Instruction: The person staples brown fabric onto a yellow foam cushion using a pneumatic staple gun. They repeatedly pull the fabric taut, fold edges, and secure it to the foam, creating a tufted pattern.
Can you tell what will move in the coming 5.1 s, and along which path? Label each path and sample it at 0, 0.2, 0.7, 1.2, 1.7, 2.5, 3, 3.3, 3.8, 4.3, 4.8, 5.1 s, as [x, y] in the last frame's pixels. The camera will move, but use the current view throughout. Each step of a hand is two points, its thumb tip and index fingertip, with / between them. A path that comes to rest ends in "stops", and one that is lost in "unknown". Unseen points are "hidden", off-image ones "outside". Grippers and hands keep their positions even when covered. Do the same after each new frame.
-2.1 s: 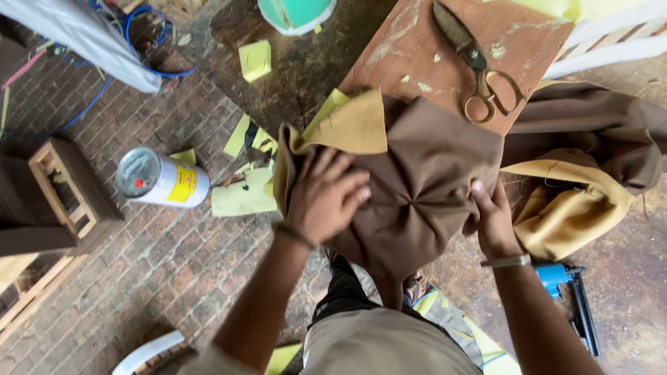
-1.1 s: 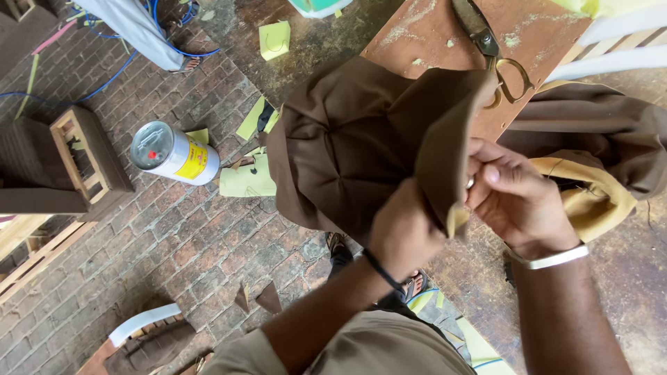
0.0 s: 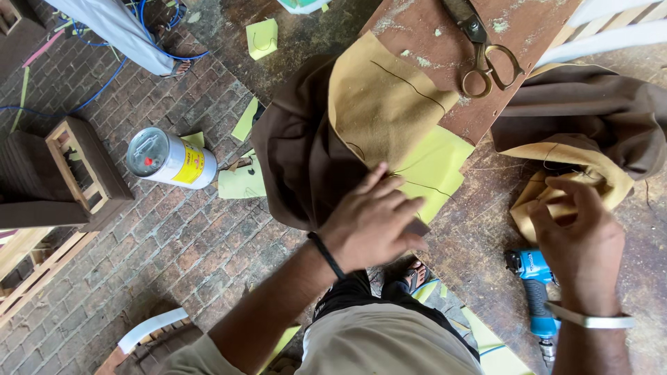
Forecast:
blue pneumatic staple gun: [536, 286] [536, 286] [536, 286] [536, 286] [536, 286] [541, 219] [444, 155] [417, 143] [400, 145] [443, 148] [452, 152] [443, 149]
black tufting thread: [422, 185] [422, 185] [410, 168] [421, 187] [419, 190] [422, 178] [421, 196] [423, 194] [424, 195] [424, 197] [427, 204] [430, 205]
left hand: [426, 236]/[419, 198] [358, 191]/[344, 192] [379, 176]/[383, 156] [393, 178]/[398, 165] [460, 232]/[462, 216] [459, 224]/[455, 220] [472, 223]/[467, 210] [473, 224]/[457, 225] [468, 219]/[456, 223] [473, 216]/[474, 198] [478, 221]/[479, 202] [476, 227]/[466, 229]
right hand: [517, 199]/[535, 184] [459, 191]/[483, 159] [454, 172]/[443, 181] [485, 199]/[475, 218] [503, 231]/[491, 241] [526, 250]/[550, 250] [473, 193]/[491, 192] [467, 180]/[481, 178] [450, 177]/[470, 181] [474, 186]/[487, 187] [484, 194]/[500, 195] [472, 192]/[492, 196]

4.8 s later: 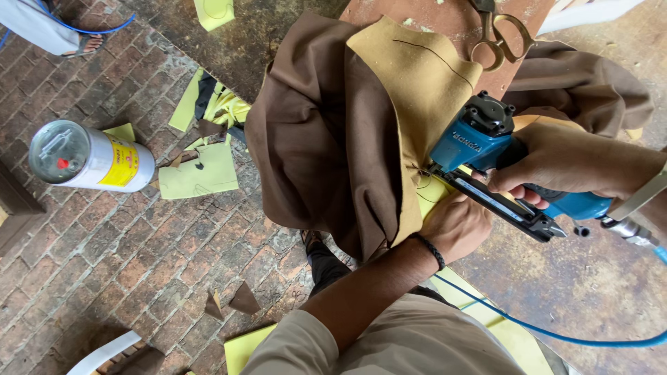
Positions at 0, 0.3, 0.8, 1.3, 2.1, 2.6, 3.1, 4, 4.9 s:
brown fabric with tan backing: [354, 130] [354, 130] [354, 130] [360, 112] [346, 112] [362, 126] [364, 132] [360, 153] [368, 124]
blue pneumatic staple gun: [488, 156] [483, 154] [472, 166] [492, 171] [446, 173] [515, 236] [512, 205] [535, 223] [535, 223]
large brass-handled scissors: [490, 17] [490, 17] [490, 17] [490, 17] [490, 17] [490, 17] [490, 17] [490, 17] [511, 213]
black tufting thread: [425, 198] [425, 198] [428, 196] [431, 205] [431, 205] [431, 205] [431, 205] [431, 205] [445, 204]
left hand: [481, 214]/[480, 195] [476, 219]/[466, 221] [486, 216]/[482, 212] [406, 188]/[408, 176] [397, 184]/[394, 177] [404, 190]/[406, 187] [405, 191]/[409, 186] [377, 211]/[395, 207] [439, 203]/[441, 204]
right hand: [497, 191]/[512, 191] [489, 190]/[509, 194] [484, 195]/[495, 192] [480, 206]/[495, 205] [462, 212]/[472, 221] [487, 257]/[497, 246] [499, 230]/[513, 216] [502, 99]/[511, 84] [507, 251]/[505, 258]

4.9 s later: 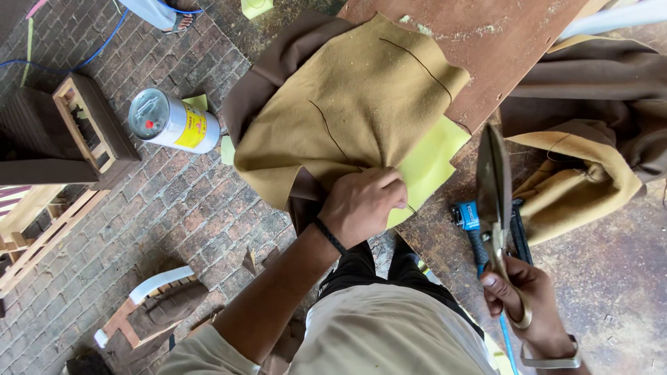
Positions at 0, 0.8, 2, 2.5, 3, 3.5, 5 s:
brown fabric with tan backing: [339, 115] [331, 129] [333, 127] [333, 146] [383, 153] [351, 128] [373, 133]
large brass-handled scissors: [497, 234] [492, 247] [519, 125] [487, 40] outside stops
left hand: [397, 205]/[397, 206] [423, 212]/[416, 209] [232, 234]/[242, 222] [267, 171]/[248, 154] [380, 295]/[414, 264] [276, 214]/[294, 211] [255, 134]/[258, 137]
right hand: [486, 276]/[486, 285] [487, 291]/[492, 295] [515, 176]/[523, 185] [500, 68]/[517, 52] [455, 186]/[482, 163] [464, 153]/[478, 143] [307, 198]/[309, 167]

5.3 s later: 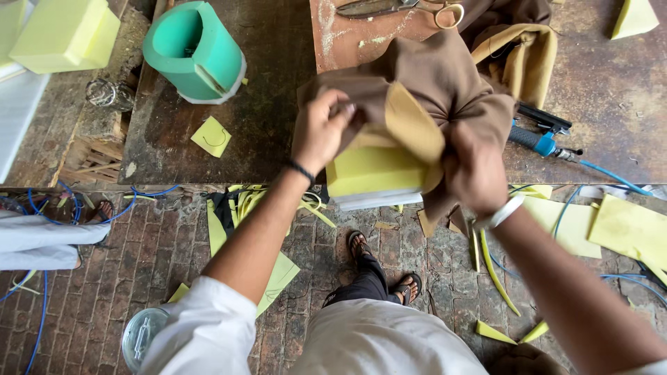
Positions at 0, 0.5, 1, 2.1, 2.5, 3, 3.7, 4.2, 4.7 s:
brown fabric with tan backing: [417, 109] [419, 111] [403, 119] [409, 124] [416, 122] [417, 148] [413, 146] [408, 143] [408, 138]
left hand: [352, 109]/[353, 107] [342, 119]/[342, 110] [435, 156]/[421, 163] [414, 184]/[418, 203] [420, 197]/[411, 217] [416, 232]/[413, 248] [423, 233]/[428, 242] [402, 244]/[411, 248] [309, 170]/[302, 159]
right hand: [450, 153]/[448, 141] [431, 152]/[432, 139] [446, 133]/[426, 129] [441, 149]/[435, 148] [449, 187]/[445, 175] [456, 145]/[449, 136] [370, 185]/[379, 153] [352, 216]/[350, 206] [389, 166]/[393, 149]

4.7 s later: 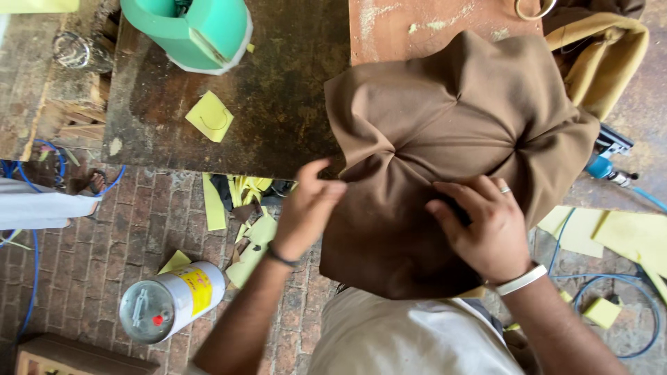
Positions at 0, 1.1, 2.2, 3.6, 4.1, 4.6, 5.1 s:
brown fabric with tan backing: [448, 161] [465, 146] [462, 149] [453, 150] [468, 139] [453, 147] [465, 140]
left hand: [326, 190]/[316, 171] [417, 179]/[422, 167] [404, 161]/[403, 162] [472, 189]/[453, 184] [438, 266]/[434, 232] [403, 248]/[396, 236] [463, 196]/[462, 166]
right hand: [431, 206]/[438, 185] [436, 191]/[447, 185] [454, 194]/[463, 188] [446, 156]/[428, 107] [472, 253]/[465, 189] [453, 258]/[439, 188] [473, 221]/[475, 191]

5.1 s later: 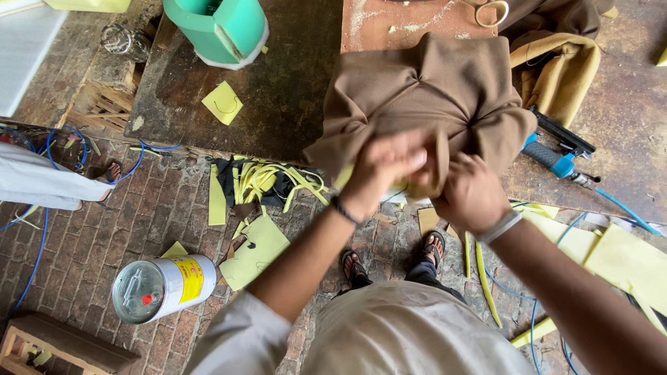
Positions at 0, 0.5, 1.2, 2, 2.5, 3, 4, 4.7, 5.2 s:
brown fabric with tan backing: [422, 115] [412, 113] [426, 104] [424, 102] [424, 105] [427, 104] [435, 98] [410, 109] [439, 100]
blue pneumatic staple gun: [552, 148] [552, 148] [552, 148] [552, 148] [552, 148] [552, 148] [552, 148] [519, 144] [564, 228]
black tufting thread: hidden hidden hidden [413, 169] [415, 169] [415, 170] [410, 179] [393, 178] [413, 171]
left hand: [414, 153]/[417, 132] [413, 174]/[395, 167] [415, 188]/[411, 188] [417, 185]/[409, 187] [414, 183]/[407, 182] [414, 184]/[406, 184] [401, 151]/[415, 159] [387, 159]/[395, 161] [407, 152]/[411, 154]
right hand: [439, 199]/[441, 174] [457, 127]/[437, 129] [426, 211]/[453, 168] unknown

